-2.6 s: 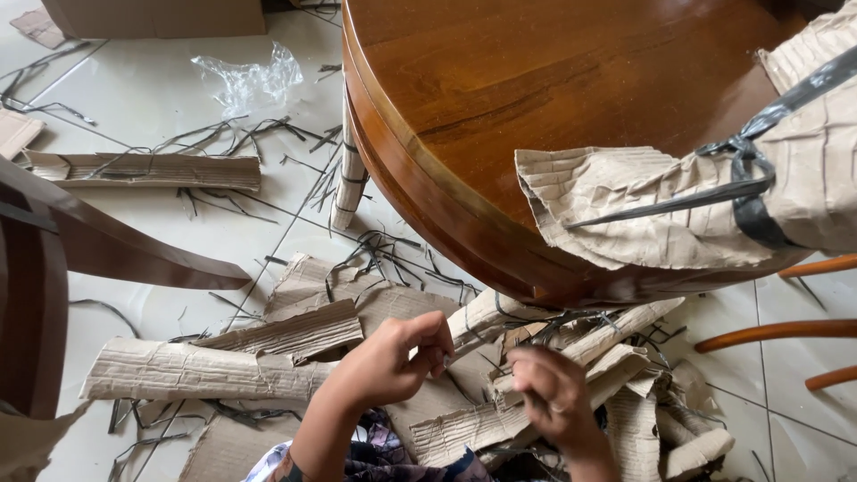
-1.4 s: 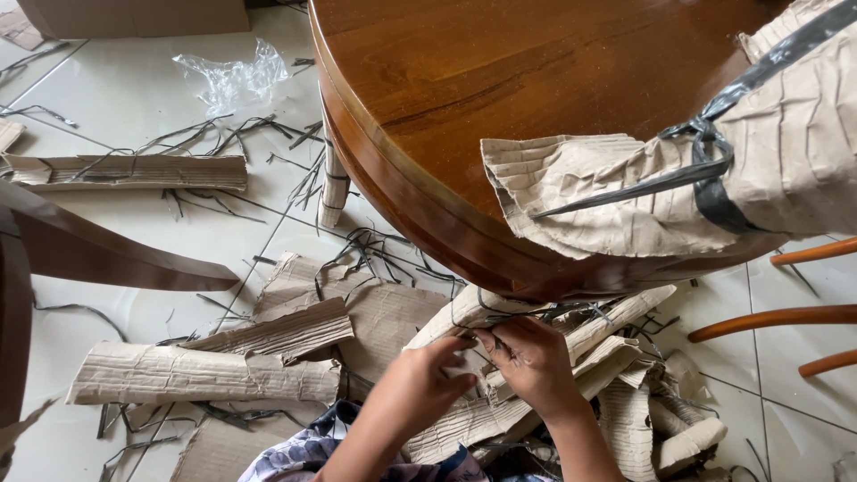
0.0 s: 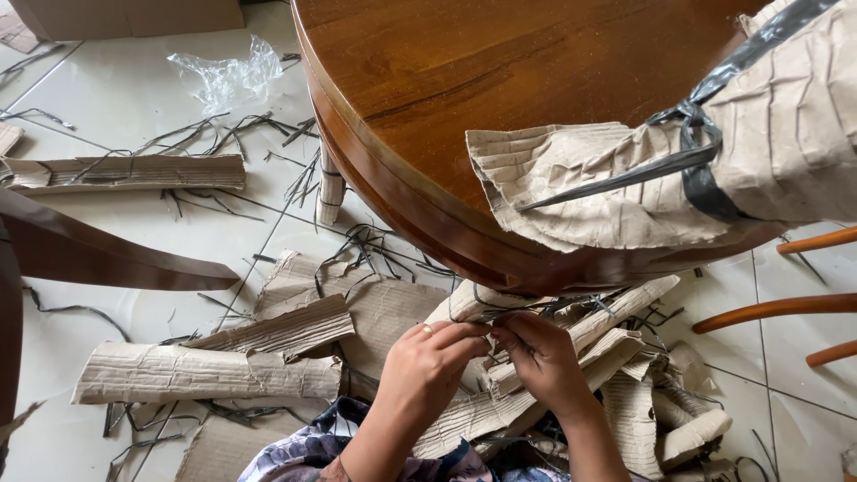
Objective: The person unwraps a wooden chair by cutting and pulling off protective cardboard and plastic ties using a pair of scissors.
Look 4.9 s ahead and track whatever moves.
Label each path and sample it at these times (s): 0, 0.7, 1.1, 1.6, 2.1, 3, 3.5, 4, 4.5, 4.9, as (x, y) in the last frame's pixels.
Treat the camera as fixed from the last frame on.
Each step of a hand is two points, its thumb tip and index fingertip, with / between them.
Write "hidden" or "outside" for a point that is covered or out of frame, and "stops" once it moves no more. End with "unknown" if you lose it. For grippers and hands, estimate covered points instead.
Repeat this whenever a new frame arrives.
dark plastic tie strip: (490, 329) (488, 345) (488, 342) (480, 336) (479, 335) (476, 334) (480, 324) (471, 310) stops
left hand: (477, 346)/(486, 345) (478, 355)/(487, 335) (474, 344)/(485, 339) (473, 342)/(478, 334) (451, 384)/(465, 331) (467, 338)/(449, 313) (442, 342)/(439, 328) (425, 436)/(427, 392) (460, 424)/(481, 432) (488, 418)/(506, 431)
right hand: (494, 337)/(489, 332) (480, 388)/(485, 388) (494, 343)/(491, 330) (487, 344)/(489, 334) (478, 351)/(475, 333) (481, 338)/(471, 339) (494, 335)/(491, 331) (517, 400)/(521, 388) (525, 405)/(525, 397) (503, 372)/(500, 352)

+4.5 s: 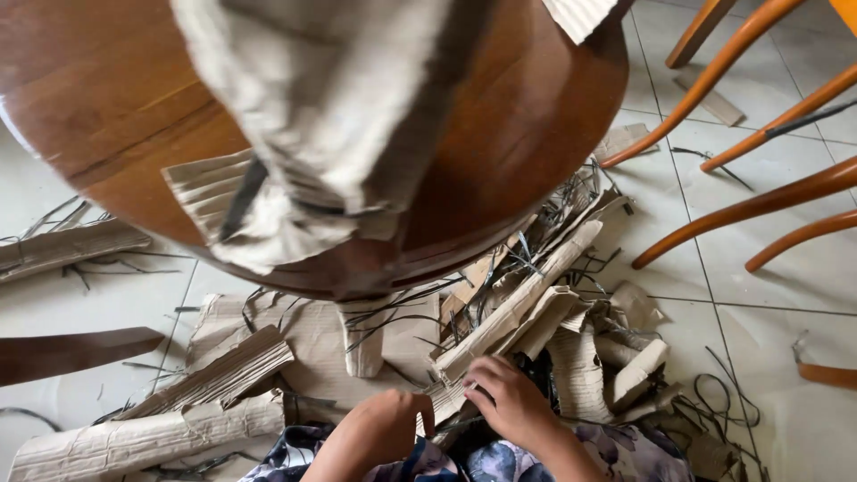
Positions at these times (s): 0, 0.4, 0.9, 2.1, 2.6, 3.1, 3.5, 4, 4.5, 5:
dark plastic tie strip: hidden hidden (474, 310) (432, 370) (420, 321) (372, 342) (359, 358) (374, 376) stops
left hand: (398, 431)/(422, 433) (423, 419)/(444, 426) (414, 419)/(424, 406) (391, 392)/(404, 384) (336, 336)/(340, 303) (341, 331)/(352, 325) (328, 393)/(335, 394) (359, 388)/(374, 377) (360, 390)/(369, 380) (359, 395)/(369, 392)
right hand: (469, 392)/(467, 385) (446, 364)/(442, 345) (461, 350)/(468, 324) (461, 366)/(455, 366) (444, 328)/(437, 317) (400, 336)/(403, 344) (386, 374)/(388, 365) (373, 401)/(371, 388) (373, 379)/(371, 369) (379, 373)/(375, 376)

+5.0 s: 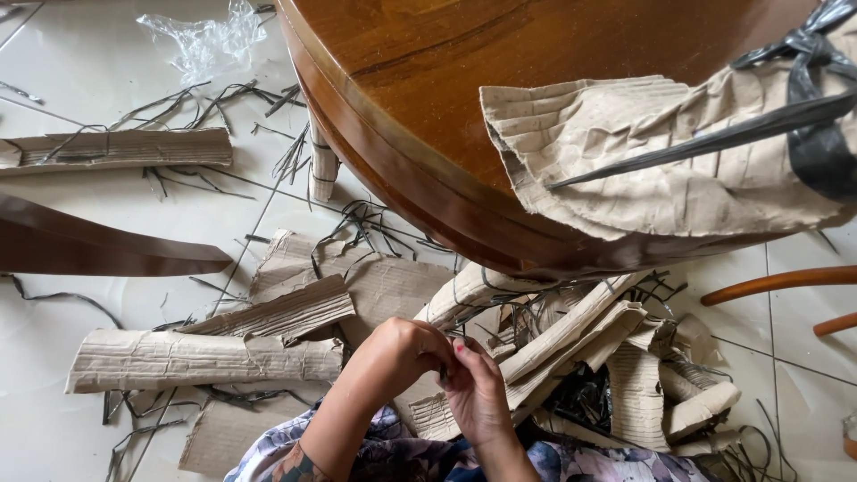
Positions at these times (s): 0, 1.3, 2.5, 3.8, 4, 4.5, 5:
dark plastic tie strip: (453, 348) (431, 317) (469, 344) (456, 349) (452, 358) (451, 348) (456, 340)
left hand: (446, 365)/(458, 364) (397, 264)/(404, 287) (458, 337)/(445, 330) (456, 347)/(457, 339) (454, 352)/(458, 340) stops
right hand: (458, 346)/(452, 349) (460, 360)/(445, 347) (483, 362)/(477, 344) (446, 363)/(427, 366) (436, 403)/(435, 384) (452, 363)/(449, 353) (462, 354)/(460, 343)

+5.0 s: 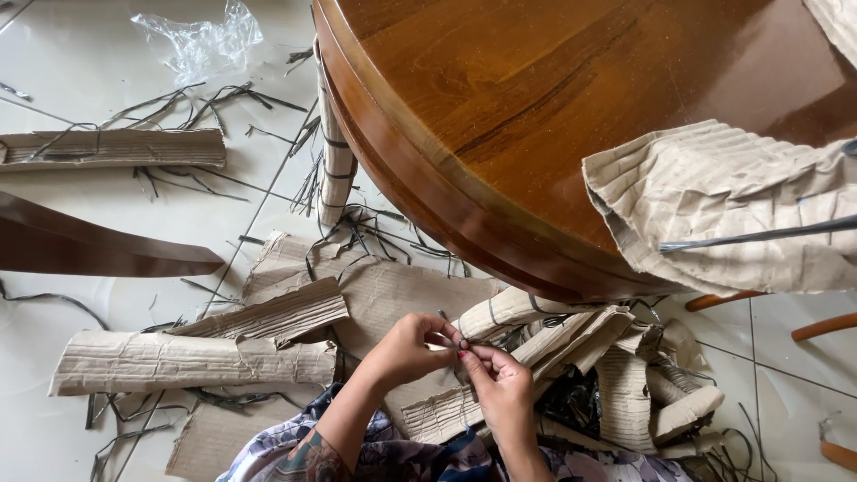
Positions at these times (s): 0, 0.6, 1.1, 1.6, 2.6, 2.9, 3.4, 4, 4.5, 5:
dark plastic tie strip: hidden hidden hidden hidden (353, 357) (398, 359) (451, 407) (491, 380) (495, 331) (453, 327)
left hand: (455, 361)/(458, 350) (451, 358)/(446, 357) (454, 352)/(461, 343) (452, 337)/(453, 334) (345, 326)/(348, 305) (368, 365)/(390, 332) (443, 419)/(453, 410) (435, 368)/(437, 365) (447, 313)/(457, 275) (418, 317)/(423, 317)
right hand: (466, 363)/(464, 352) (463, 359)/(467, 350) (466, 362)/(471, 347) (481, 384)/(483, 385) (360, 362)/(357, 349) (414, 379)/(412, 373) (460, 430)/(463, 379) (558, 396)/(542, 397) (514, 325)/(513, 343) (482, 341)/(480, 356)

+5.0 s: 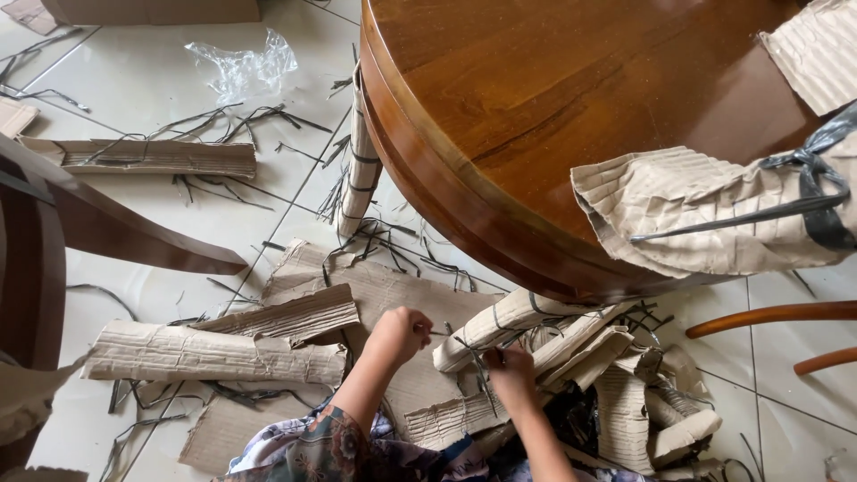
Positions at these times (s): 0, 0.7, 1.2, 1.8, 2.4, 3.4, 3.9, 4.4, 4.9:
dark plastic tie strip: (458, 341) (463, 385) (453, 383) (450, 385) (437, 363) (452, 359) (451, 366) (449, 372) (443, 373)
left hand: (425, 329)/(430, 330) (451, 382)/(467, 388) (449, 379)/(455, 379) (442, 388)/(451, 389) (435, 337)/(439, 353) (438, 353)/(435, 349) (444, 359)/(441, 357) stops
right hand: (485, 358)/(482, 372) (445, 409)/(444, 397) (456, 392)/(452, 383) (459, 379)/(455, 376) (437, 396)/(425, 405) (459, 389)/(464, 399) (458, 376)/(446, 379) (440, 384)/(427, 389) (456, 372)/(446, 372)

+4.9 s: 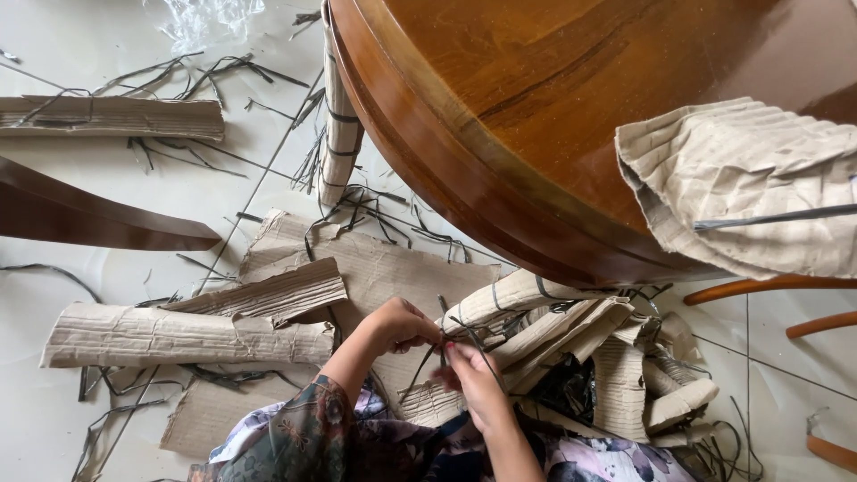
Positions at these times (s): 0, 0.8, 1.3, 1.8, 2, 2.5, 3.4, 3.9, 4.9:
round wooden chair partly wrapped in cardboard: (620, 70) (620, 70) (620, 70) (620, 70) (620, 70) (620, 70) (590, 68) (600, 40) (561, 76)
dark plastic tie strip: (497, 297) (497, 297) (497, 297) (497, 297) (497, 297) (497, 297) (479, 302) (440, 293) (403, 261)
left hand: (438, 339)/(433, 341) (432, 340)/(423, 336) (428, 343)/(432, 332) (427, 336)/(435, 338) (427, 338)/(428, 339) (430, 327)/(429, 318) (471, 327)/(469, 293) (430, 317)/(436, 283) (395, 301)/(399, 248)
right hand: (451, 349)/(440, 349) (446, 347)/(445, 340) (450, 347)/(453, 342) (448, 349)/(448, 347) (446, 350)/(450, 346) (466, 380)/(454, 370) (699, 291)/(671, 274) (630, 281)/(617, 261) (584, 313)/(571, 280)

